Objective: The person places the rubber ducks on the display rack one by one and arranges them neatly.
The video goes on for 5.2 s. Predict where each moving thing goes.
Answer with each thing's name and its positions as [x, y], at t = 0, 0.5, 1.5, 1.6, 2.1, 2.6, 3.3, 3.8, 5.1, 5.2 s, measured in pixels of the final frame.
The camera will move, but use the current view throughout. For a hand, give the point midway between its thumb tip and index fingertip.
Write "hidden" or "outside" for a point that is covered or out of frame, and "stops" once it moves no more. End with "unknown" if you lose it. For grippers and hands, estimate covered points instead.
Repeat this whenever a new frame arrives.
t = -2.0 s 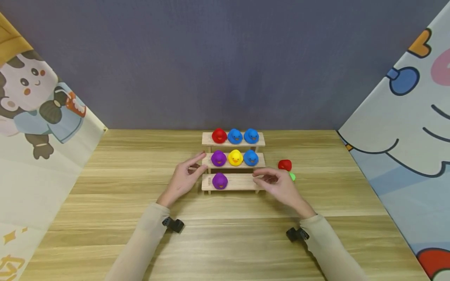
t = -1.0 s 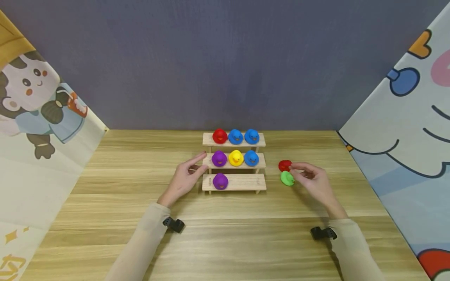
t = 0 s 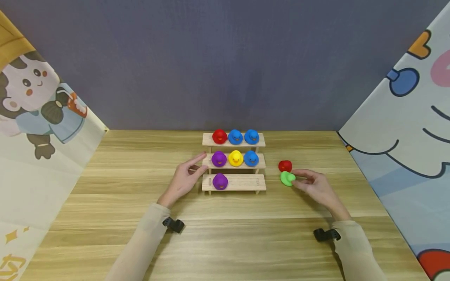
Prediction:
green rubber duck: [288, 179] [288, 179] [284, 177] [283, 177] [274, 179] [265, 180] [251, 182] [245, 181] [237, 181] [237, 181]
right hand: [295, 179] [295, 178] [290, 176] [289, 176] [278, 180] [270, 181] [255, 182] [249, 182] [240, 182] [240, 182]

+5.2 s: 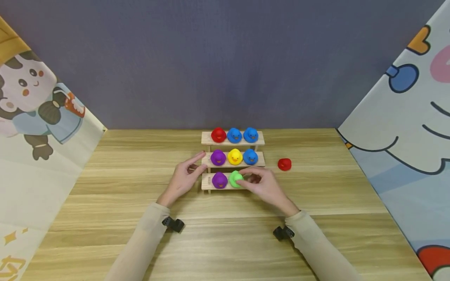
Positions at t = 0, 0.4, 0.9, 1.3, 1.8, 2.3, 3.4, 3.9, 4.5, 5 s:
right hand: [239, 180] [238, 180] [238, 181] [240, 180] [251, 178] [261, 174] [288, 159] [288, 161] stops

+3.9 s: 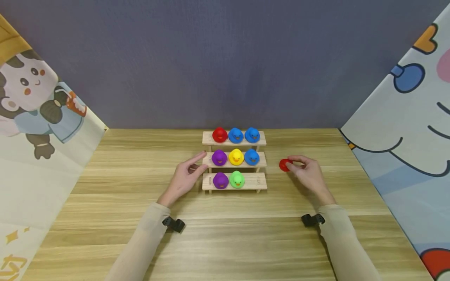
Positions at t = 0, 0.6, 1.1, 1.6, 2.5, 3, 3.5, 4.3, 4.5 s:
red rubber duck: [285, 165] [285, 165] [284, 167] [281, 168] [274, 170] [270, 173] [264, 176] [252, 179] [252, 179]
right hand: [290, 161] [288, 162] [288, 163] [285, 166] [280, 169] [276, 172] [269, 177] [257, 180] [256, 180]

